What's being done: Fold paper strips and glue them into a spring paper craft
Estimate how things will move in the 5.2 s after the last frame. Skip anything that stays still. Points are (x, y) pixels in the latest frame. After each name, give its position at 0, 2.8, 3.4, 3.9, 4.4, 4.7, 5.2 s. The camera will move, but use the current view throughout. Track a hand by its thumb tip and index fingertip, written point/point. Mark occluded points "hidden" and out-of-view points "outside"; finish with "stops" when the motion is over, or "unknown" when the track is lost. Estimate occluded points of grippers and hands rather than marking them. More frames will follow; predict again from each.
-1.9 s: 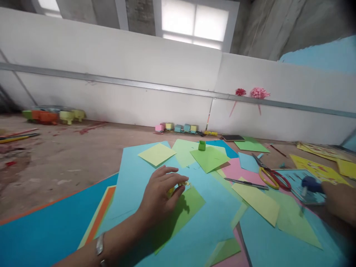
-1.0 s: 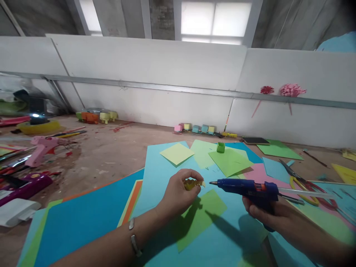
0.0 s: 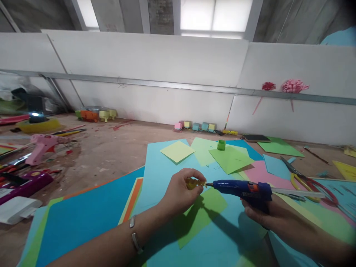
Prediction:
blue hot glue gun: (246, 191) (280, 197) (257, 192) outside outside stops
small green paper box: (221, 145) (221, 145) (221, 145) (221, 145) (221, 145) (222, 145) (216, 173)
right hand: (242, 205)/(240, 209) (279, 220)/(265, 212) (264, 208)/(262, 213) outside unknown

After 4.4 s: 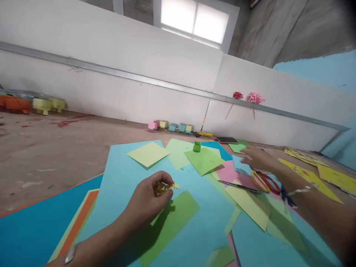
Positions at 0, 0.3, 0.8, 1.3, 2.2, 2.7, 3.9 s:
yellow paper spring piece: (164, 188) (164, 188) (161, 189) (174, 197) hidden hidden hidden
small green paper box: (197, 147) (197, 147) (188, 177) (182, 194) (181, 191) (183, 193) (188, 195)
left hand: (172, 191)/(171, 189) (171, 192)/(171, 188) (171, 190)/(176, 187) (175, 193)/(179, 192) (178, 190)/(177, 194) (179, 187)/(174, 194) (179, 194)/(183, 195)

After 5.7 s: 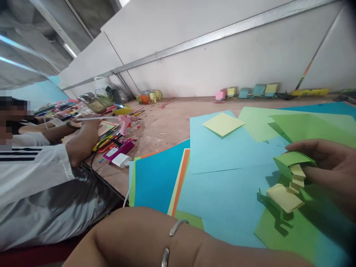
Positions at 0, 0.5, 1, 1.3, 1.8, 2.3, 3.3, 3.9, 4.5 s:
yellow paper spring piece: hidden hidden (300, 177) (297, 192) (276, 169) (277, 163) (269, 179) (267, 167) (274, 172)
small green paper box: hidden hidden (298, 161) (309, 158) (299, 151) (306, 144) (297, 152) (298, 156) (297, 160)

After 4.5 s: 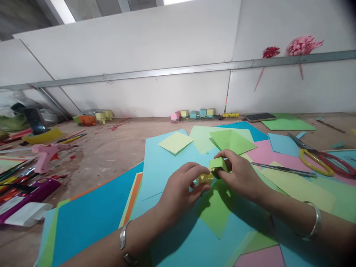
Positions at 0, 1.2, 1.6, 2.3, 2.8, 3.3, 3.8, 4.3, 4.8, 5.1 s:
yellow paper spring piece: (205, 179) (196, 177) hidden hidden hidden hidden hidden hidden hidden hidden
small green paper box: (217, 165) (202, 171) (204, 171) (204, 173) (202, 176) (203, 177) (208, 177) (217, 147) (213, 95) (193, 69)
left hand: (206, 183)/(210, 174) (202, 183)/(198, 161) (198, 185)/(202, 161) (203, 183)/(205, 163) (191, 181)/(203, 167) (191, 178)/(200, 160) (202, 182)/(205, 176) (195, 174)/(201, 169) (209, 197)/(210, 190) (214, 201)/(207, 190)
right hand: (217, 168)/(215, 160) (211, 174)/(196, 159) (212, 173)/(199, 165) (211, 176)/(199, 167) (212, 178)/(203, 180) (212, 182)/(200, 163) (210, 184)/(202, 167) (218, 151)/(213, 140) (213, 91)/(215, 91) (195, 69)/(198, 63)

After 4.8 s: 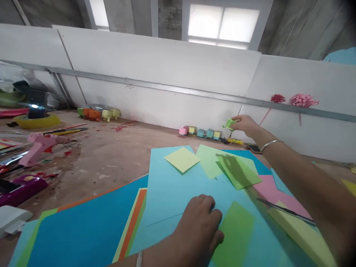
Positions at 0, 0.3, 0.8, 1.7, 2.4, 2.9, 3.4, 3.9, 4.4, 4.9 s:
small green paper box: (230, 124) (217, 99) (193, 126) (191, 134) stops
creased green paper square: (240, 171) (240, 171) (240, 171) (240, 171) (240, 171) (240, 171) (240, 171) (240, 171) (242, 173) (247, 169)
left hand: (219, 233)/(219, 224) (221, 238)/(214, 223) (223, 223)/(213, 219) (218, 215)/(214, 216) (226, 225)/(219, 209) outside outside (227, 204)/(222, 216) (222, 177)/(219, 171) (223, 169)/(220, 164)
right hand: (229, 120)/(230, 120) (217, 98)/(219, 93) (191, 123)/(193, 122) (193, 132)/(194, 130) (218, 119)/(218, 111) outside/(259, 262) unknown

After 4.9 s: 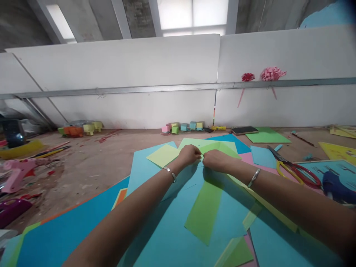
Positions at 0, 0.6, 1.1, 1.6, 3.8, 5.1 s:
creased green paper square: (218, 151) (221, 154) (221, 154) (221, 154) (251, 139) (198, 191)
left hand: (202, 156)/(200, 152) (200, 156)/(198, 151) (209, 156)/(208, 152) (193, 169)/(190, 169) (196, 174)/(198, 177) (189, 169)/(190, 155)
right hand: (204, 169)/(203, 162) (222, 158)/(220, 162) unknown

